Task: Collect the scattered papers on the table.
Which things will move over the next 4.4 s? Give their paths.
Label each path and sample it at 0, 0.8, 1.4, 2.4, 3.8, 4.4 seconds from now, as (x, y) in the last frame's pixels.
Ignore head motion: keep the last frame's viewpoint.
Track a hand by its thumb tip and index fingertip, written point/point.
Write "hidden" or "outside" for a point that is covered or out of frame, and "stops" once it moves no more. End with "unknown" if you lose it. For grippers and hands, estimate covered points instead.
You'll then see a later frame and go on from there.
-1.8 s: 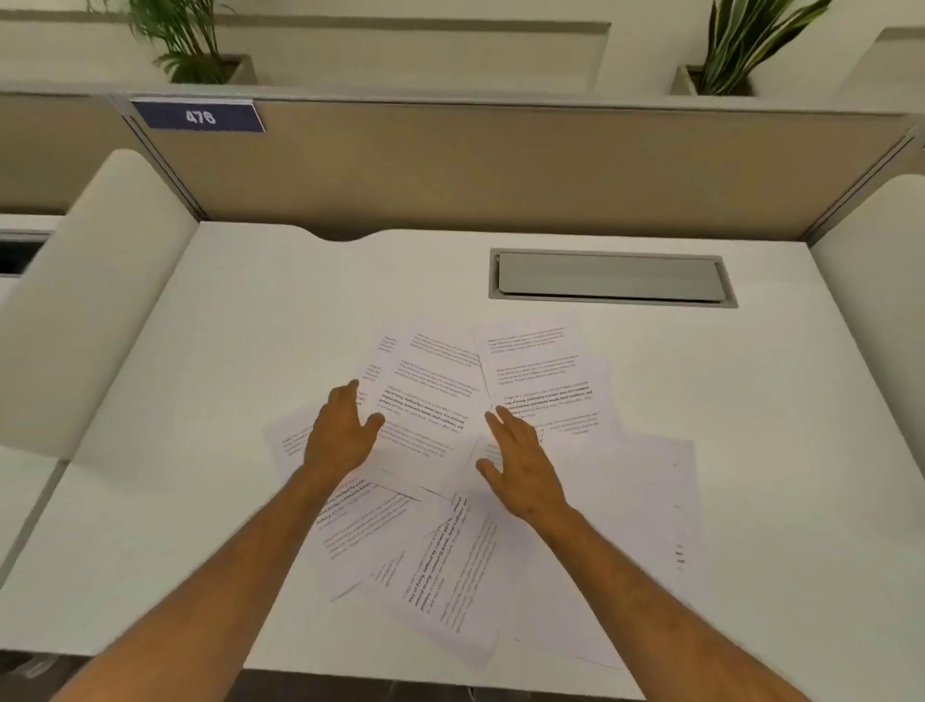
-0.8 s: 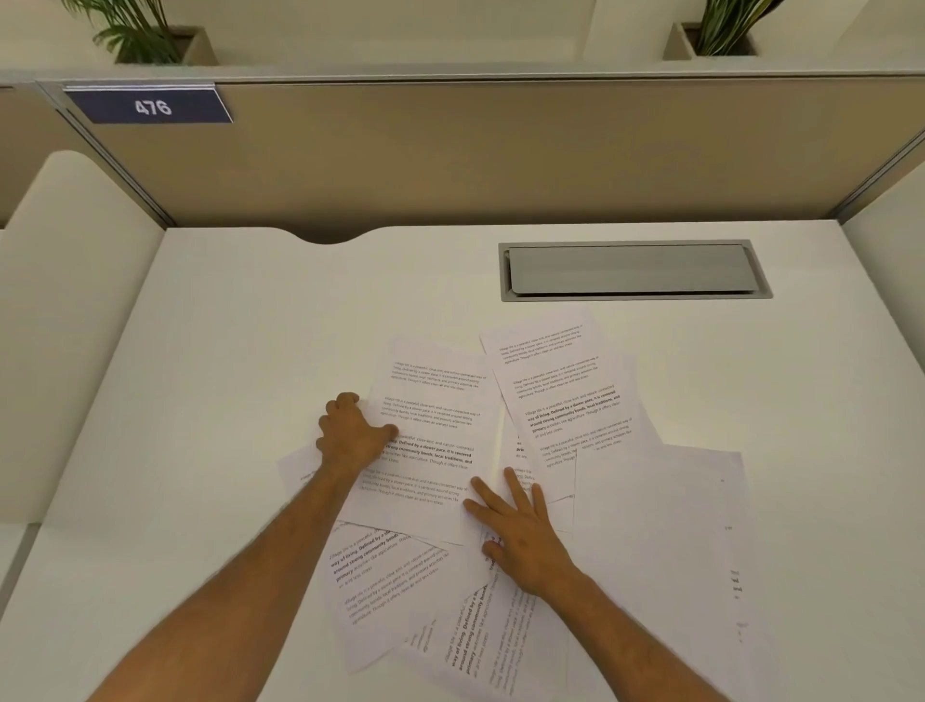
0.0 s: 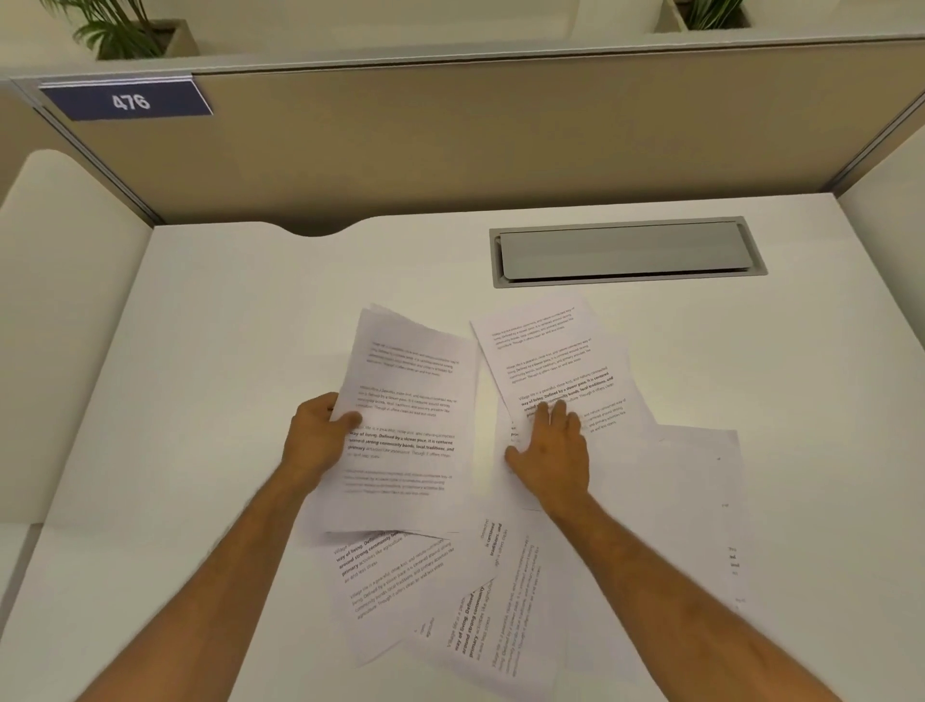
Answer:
stack of printed papers: (405, 423) (411, 462) (421, 462) (397, 508) (459, 467) (485, 453)
printed paper sheet: (556, 376) (555, 395) (494, 402) hidden hidden hidden
printed paper sheet: (622, 373) (622, 373) (622, 373) (558, 409) (468, 442) hidden
left hand: (356, 416)/(360, 408) (362, 458)/(365, 445) (376, 465)/(374, 439) (336, 497)/(327, 472) (406, 468)/(410, 448) (411, 448)/(425, 431)
right hand: (513, 449)/(546, 407) (521, 443)/(544, 446) (461, 467)/(451, 416) (523, 496)/(542, 440) (446, 543)/(462, 497) (551, 448)/(553, 437)

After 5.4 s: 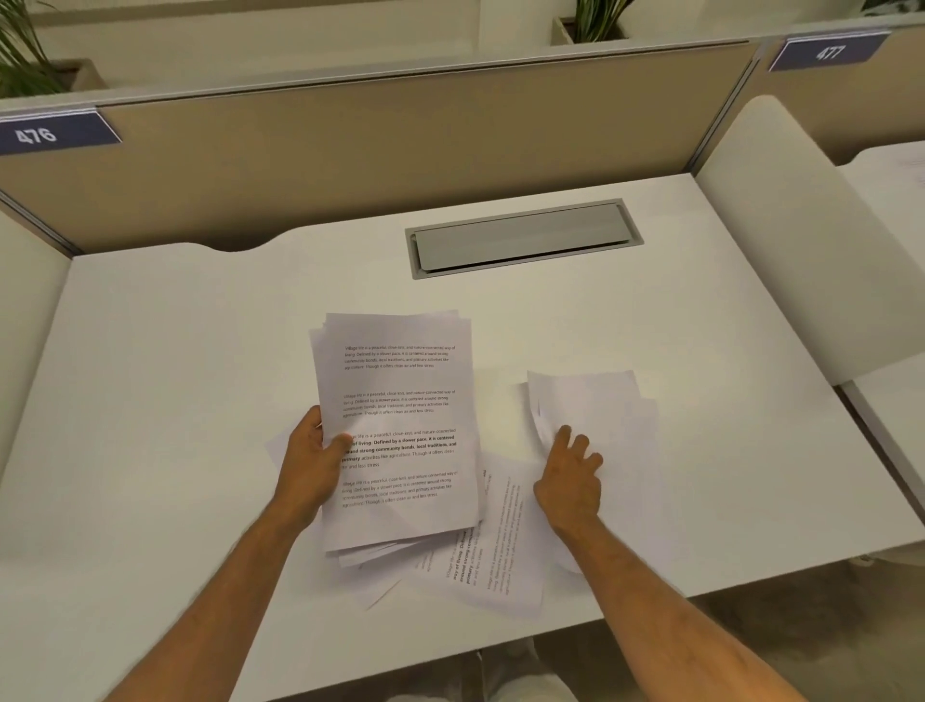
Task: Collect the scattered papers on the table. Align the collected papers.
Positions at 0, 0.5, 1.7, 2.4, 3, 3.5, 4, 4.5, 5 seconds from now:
stack of printed papers: (402, 431) (404, 428) (401, 407) (417, 421) (427, 508) (397, 456) (450, 444) (456, 434) (468, 384)
paper sheet with blank back: (593, 456) (586, 458) (573, 365) (555, 377) (432, 383) (383, 451) (367, 458) hidden hidden
paper sheet with blank back: (653, 470) (653, 470) (641, 434) (579, 423) (479, 381) (490, 397) (474, 428) hidden hidden
left hand: (346, 438)/(348, 404) (352, 435)/(355, 402) (350, 415)/(351, 384) (373, 425)/(374, 393) (405, 448)/(398, 416) (387, 425)/(387, 414) (384, 424)/(393, 415) (375, 408)/(389, 391) (387, 374)/(385, 359)
right hand: (553, 481)/(569, 434) (534, 482)/(568, 446) (641, 334)/(606, 327) (543, 336)/(548, 312) (364, 446)/(401, 429) (508, 325)/(502, 313) (522, 384)/(526, 385) (505, 393)/(505, 368) (526, 368)/(521, 343)

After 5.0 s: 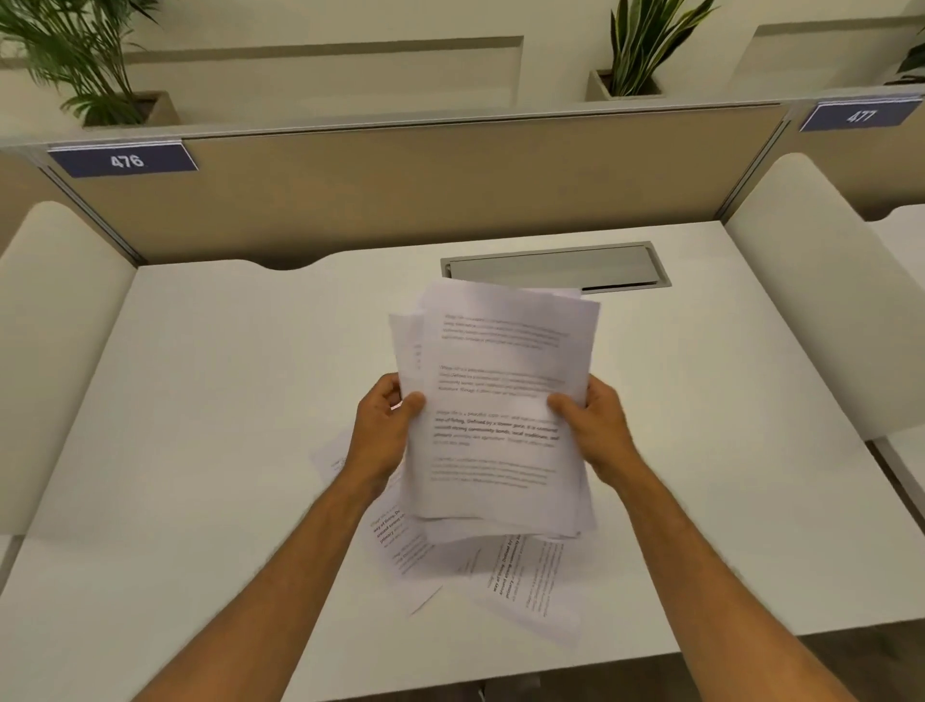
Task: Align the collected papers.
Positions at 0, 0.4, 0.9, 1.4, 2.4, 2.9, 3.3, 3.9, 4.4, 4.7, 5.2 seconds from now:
stack of printed papers: (496, 410) (590, 387) (603, 400) (603, 389) (604, 398) (604, 403) (598, 407) (513, 437) (489, 423) (492, 382) (494, 403)
printed paper sheet: (393, 521) (413, 496) (415, 497) (476, 537) (489, 528) (491, 520) (451, 506) (513, 442) hidden hidden hidden
printed paper sheet: (528, 575) (528, 575) (528, 575) (528, 575) (499, 540) (495, 534) (452, 518) hidden hidden hidden hidden
left hand: (420, 395)/(419, 380) (386, 498)/(357, 490) (396, 510)/(347, 510) (448, 549)/(423, 543) (456, 538)/(399, 521) (447, 528)/(420, 515) (393, 499)/(388, 473) (458, 435)/(430, 403) (430, 421)/(419, 399) (438, 410)/(412, 375) (438, 420)/(424, 382)
right hand: (552, 399)/(549, 374) (636, 382)/(638, 360) (647, 393)/(644, 370) (647, 385)/(644, 361) (648, 391)/(646, 370) (648, 396)/(647, 373) (645, 399)/(645, 376) (563, 404)/(558, 395) (546, 400)/(530, 388) (548, 402)/(550, 375) (549, 416)/(544, 386)

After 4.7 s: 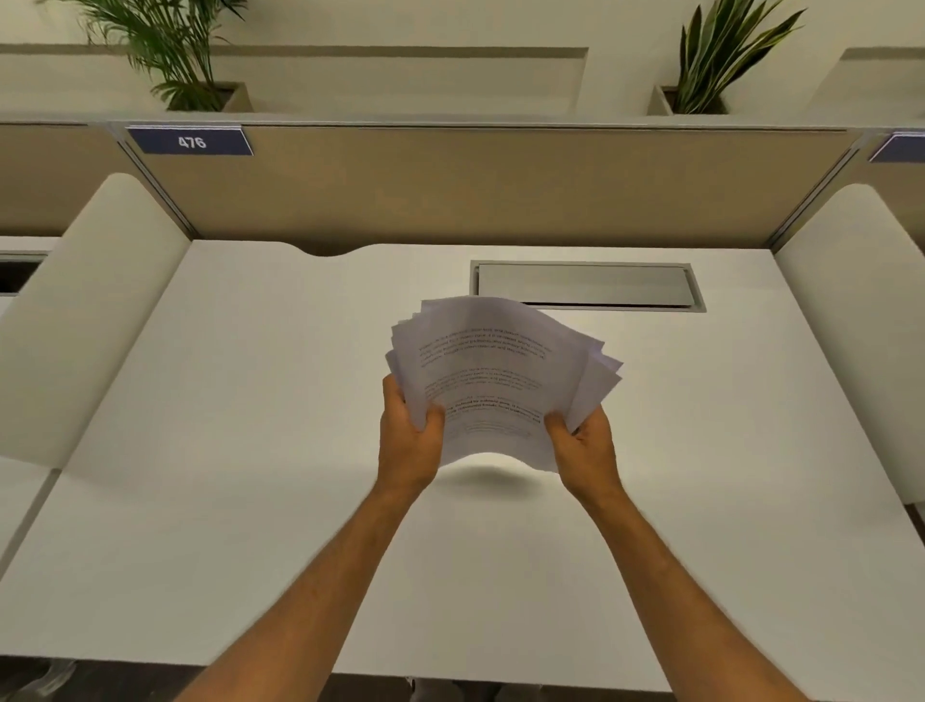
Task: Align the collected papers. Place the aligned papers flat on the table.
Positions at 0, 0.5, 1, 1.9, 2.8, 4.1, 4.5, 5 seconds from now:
stack of printed papers: (494, 384) (494, 406) (495, 404) (473, 410) (487, 400) (462, 377) (476, 395) (483, 402)
left hand: (438, 405)/(416, 367) (438, 415)/(426, 375) (432, 435)/(431, 406) (397, 377)/(404, 383) (413, 425)/(412, 405) (406, 398)/(404, 361) (402, 389)/(418, 361) (426, 439)/(432, 431)
right hand: (549, 411)/(553, 384) (549, 426)/(547, 395) (553, 442)/(538, 423) (579, 390)/(574, 377) (558, 443)/(557, 422) (520, 445)/(516, 423) (550, 373)/(536, 364) (539, 448)/(533, 446)

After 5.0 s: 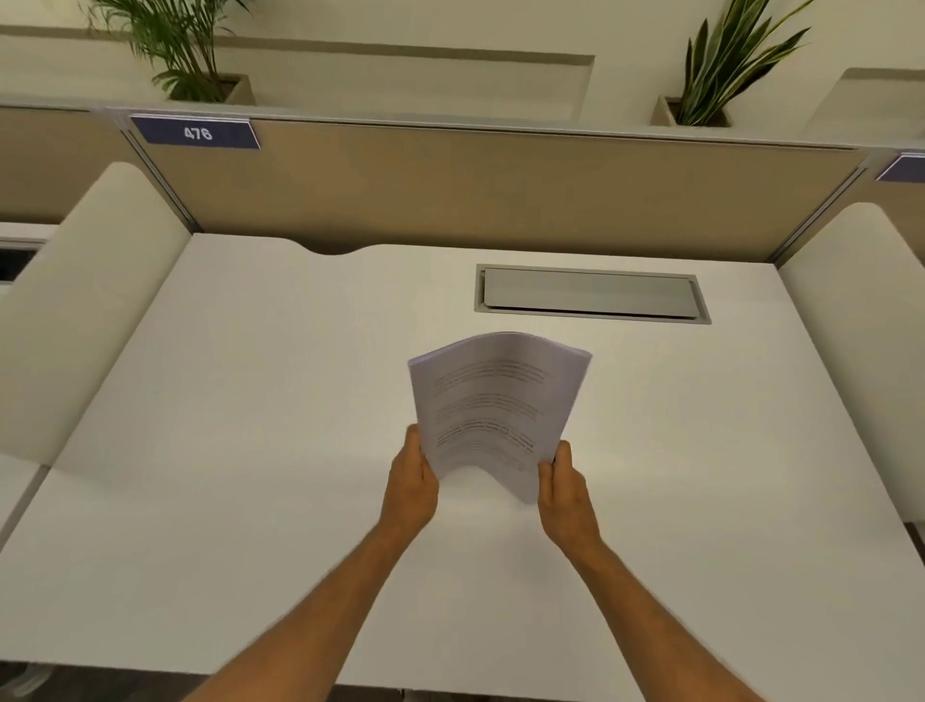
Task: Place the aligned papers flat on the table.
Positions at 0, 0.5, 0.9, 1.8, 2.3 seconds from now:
stack of printed papers: (491, 410) (502, 402) (474, 383) (414, 302) (416, 304)
left hand: (432, 446)/(440, 438) (427, 444)/(446, 431) (386, 416)/(411, 393) (351, 319)/(359, 304) (357, 324)/(366, 311)
right hand: (547, 458)/(541, 457) (554, 452)/(545, 449) (549, 410)/(541, 404) (467, 323)/(461, 317) (462, 322)/(462, 320)

